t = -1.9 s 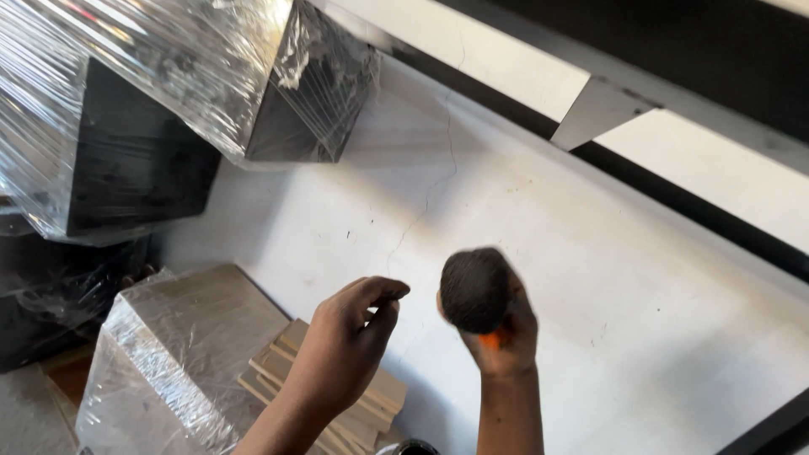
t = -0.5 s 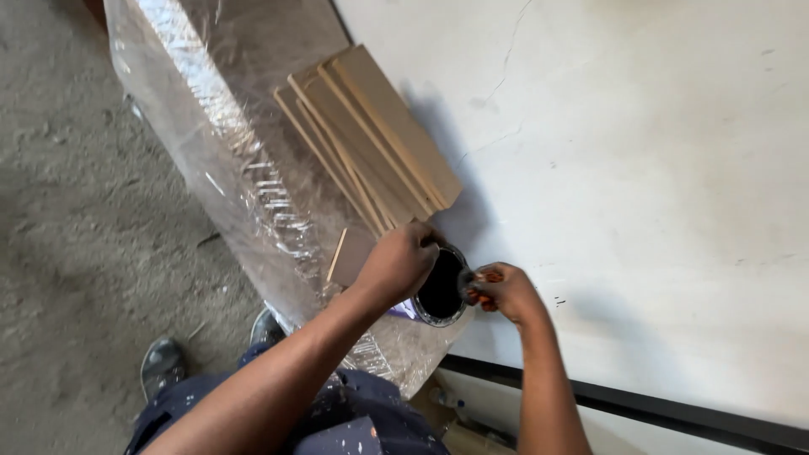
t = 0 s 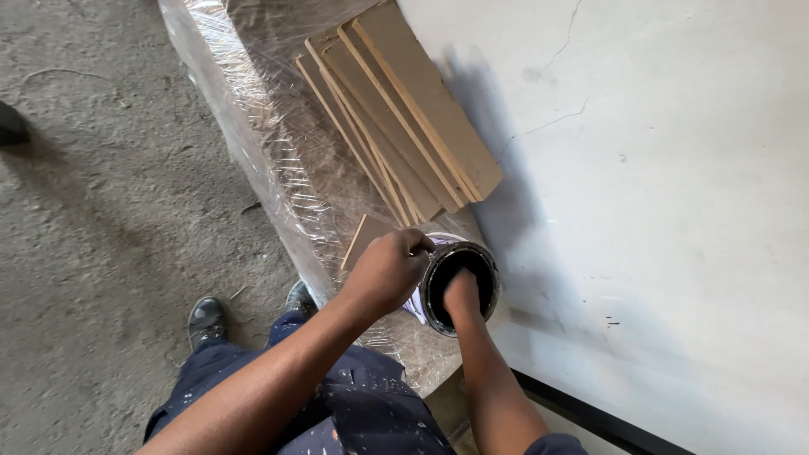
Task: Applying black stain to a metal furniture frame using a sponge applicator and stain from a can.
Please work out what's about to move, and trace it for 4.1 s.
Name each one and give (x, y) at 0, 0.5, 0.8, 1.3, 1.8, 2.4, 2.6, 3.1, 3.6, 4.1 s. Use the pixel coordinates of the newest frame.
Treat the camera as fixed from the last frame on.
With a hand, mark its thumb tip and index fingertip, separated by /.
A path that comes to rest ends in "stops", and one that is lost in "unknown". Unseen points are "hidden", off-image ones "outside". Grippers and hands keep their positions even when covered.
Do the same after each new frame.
black-stained sponge applicator with orange cloth grip: (471, 292) (452, 292) (443, 291) (441, 294) (441, 289) (441, 289) (441, 289) (469, 283) (463, 280) (459, 282)
purple and white can of black stain: (454, 287) (454, 287) (454, 287) (454, 287) (454, 287) (454, 287) (454, 287) (473, 267) (458, 265) (462, 265)
left hand: (421, 250)/(434, 250) (432, 238)/(441, 239) (443, 236)/(449, 236) (453, 232)/(458, 233) (456, 229)/(459, 228) (457, 237)/(459, 236) (430, 254)/(428, 255) (439, 258)/(438, 252) (399, 292)/(399, 287) (411, 299)/(411, 298)
right hand: (453, 285)/(458, 274) (455, 278)/(453, 282) (449, 278)/(446, 285) (451, 280)/(445, 284) (446, 278)/(441, 282) (445, 286)/(441, 282) (447, 274)/(440, 284) (469, 275)/(461, 278) (466, 274)/(467, 266) (458, 288)/(457, 279)

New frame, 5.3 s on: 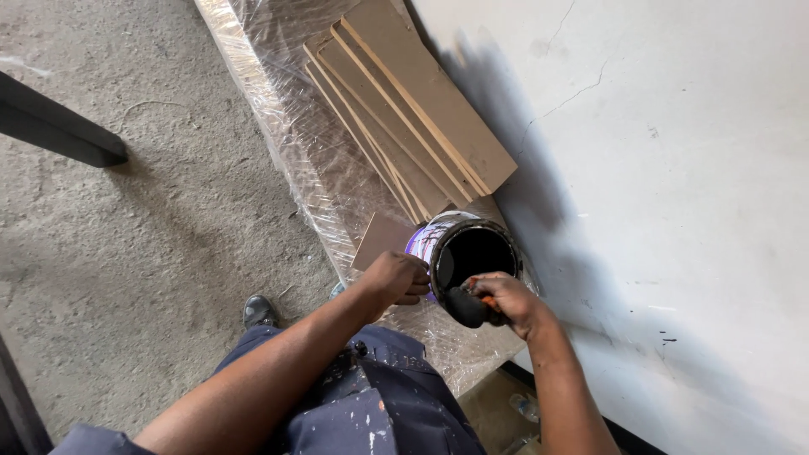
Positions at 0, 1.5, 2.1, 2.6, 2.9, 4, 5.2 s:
black-stained sponge applicator with orange cloth grip: (469, 306) (404, 288) (584, 190) hidden hidden hidden hidden
purple and white can of black stain: (469, 263) (402, 237) (402, 237) hidden hidden hidden hidden
left hand: (412, 295)/(415, 291) (266, 99)/(319, 165) outside unknown
right hand: (472, 291)/(466, 291) (428, 267)/(426, 267) (573, 230)/(597, 176) unknown

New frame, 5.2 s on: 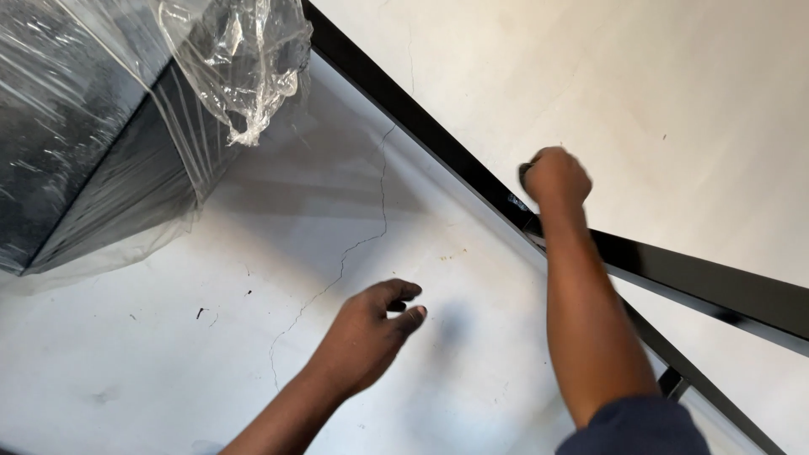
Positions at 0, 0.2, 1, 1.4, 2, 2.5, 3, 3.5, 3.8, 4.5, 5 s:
black-stained sponge applicator with orange cloth grip: (526, 176) (527, 192) (514, 192) (500, 268) (433, 164) (339, 80) (487, 215) (555, 277) (524, 294) (501, 202) (395, 391)
left hand: (420, 309)/(419, 294) (391, 292)/(395, 277) (410, 315)/(414, 304) (412, 334)/(414, 325) (315, 283)/(324, 274) (244, 274)/(254, 263) (383, 353)/(380, 335) (465, 415)/(451, 389) (484, 438)/(465, 413) (405, 453)/(399, 426) outside
right hand: (537, 179)/(538, 174) (543, 186)/(536, 191) (523, 196)/(522, 199) (502, 275)/(510, 265) (429, 167)/(430, 157) (338, 87)/(336, 79) (481, 223)/(483, 212) (550, 286)/(549, 274) (528, 300)/(526, 290) (502, 211)/(495, 203) (405, 375)/(396, 370)

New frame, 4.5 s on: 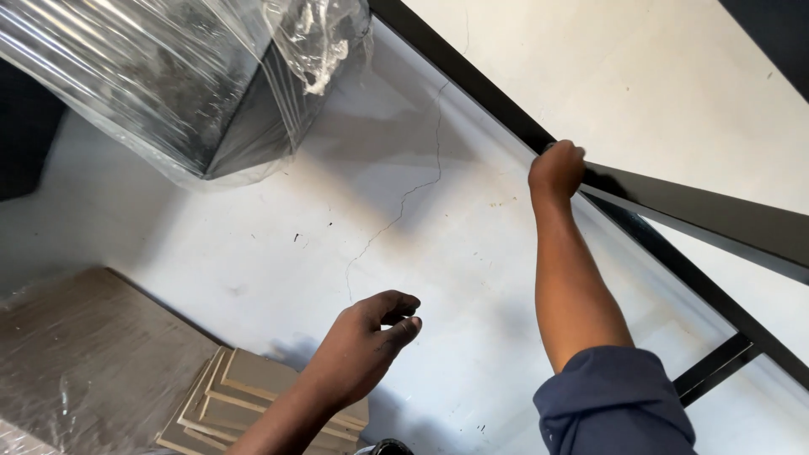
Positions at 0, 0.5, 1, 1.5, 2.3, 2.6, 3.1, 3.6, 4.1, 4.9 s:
black-stained sponge applicator with orange cloth grip: (549, 148) (426, 298) (512, 450) outside outside outside outside outside outside outside
purple and white can of black stain: (387, 449) (387, 449) (387, 449) (387, 449) (387, 449) (387, 449) outside outside outside outside
left hand: (412, 317)/(416, 307) (380, 354)/(387, 349) (450, 437)/(458, 435) outside outside outside outside outside outside outside
right hand: (549, 157)/(543, 150) (435, 286)/(429, 283) (519, 435)/(523, 442) outside outside outside outside outside outside outside

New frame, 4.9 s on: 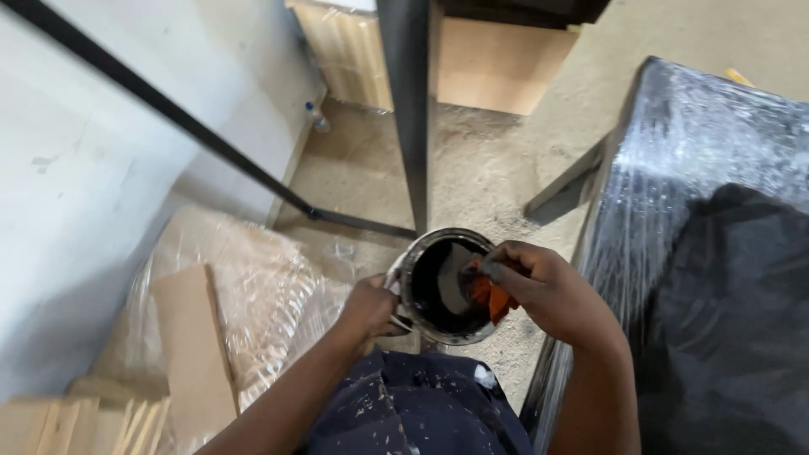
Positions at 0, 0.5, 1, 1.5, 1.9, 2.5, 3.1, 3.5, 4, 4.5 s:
black-stained sponge applicator with orange cloth grip: (482, 286) (543, 204) (596, 11) outside outside outside outside outside (785, 2) (705, 163)
purple and white can of black stain: (449, 287) (539, 210) (566, 75) (500, 32) outside outside outside (574, 42) (717, 125) (748, 117)
left hand: (405, 305)/(411, 292) (477, 230)/(499, 215) (526, 119)/(534, 94) (486, 69)/(486, 54) outside (474, 29)/(452, 19) outside (642, 26)/(625, 39) (769, 76)/(753, 113) outside/(779, 107)
right hand: (492, 271)/(480, 283) (547, 195)/(550, 204) outside/(606, 10) outside outside outside outside outside outside/(775, 18) (706, 148)/(694, 161)

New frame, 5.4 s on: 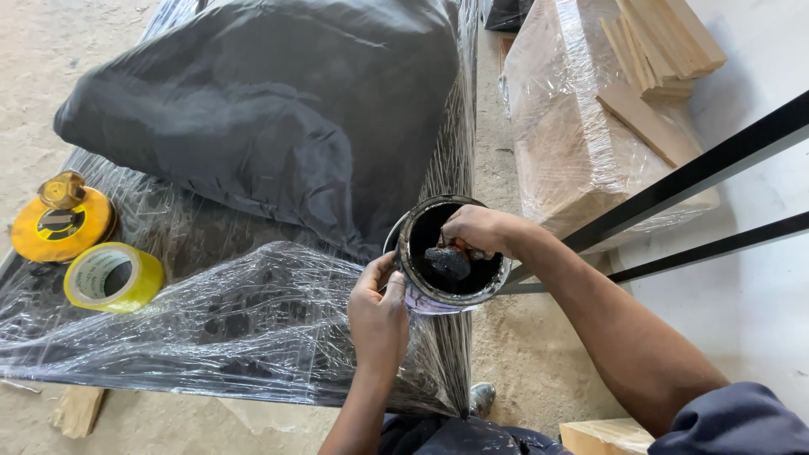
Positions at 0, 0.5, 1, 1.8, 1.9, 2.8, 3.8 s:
black-stained sponge applicator with orange cloth grip: (449, 262) (444, 274) (439, 270) (579, 257) (658, 253) outside outside
purple and white can of black stain: (451, 255) (451, 255) (447, 256) (471, 219) (471, 219) hidden hidden
left hand: (397, 274)/(398, 252) (395, 275)/(400, 250) (389, 266)/(393, 244) (436, 227)/(446, 208) (488, 231)/(494, 211) outside outside
right hand: (448, 237)/(451, 246) (439, 252)/(442, 260) (438, 264)/(441, 272) (598, 245)/(576, 234) (693, 254)/(650, 235) outside outside

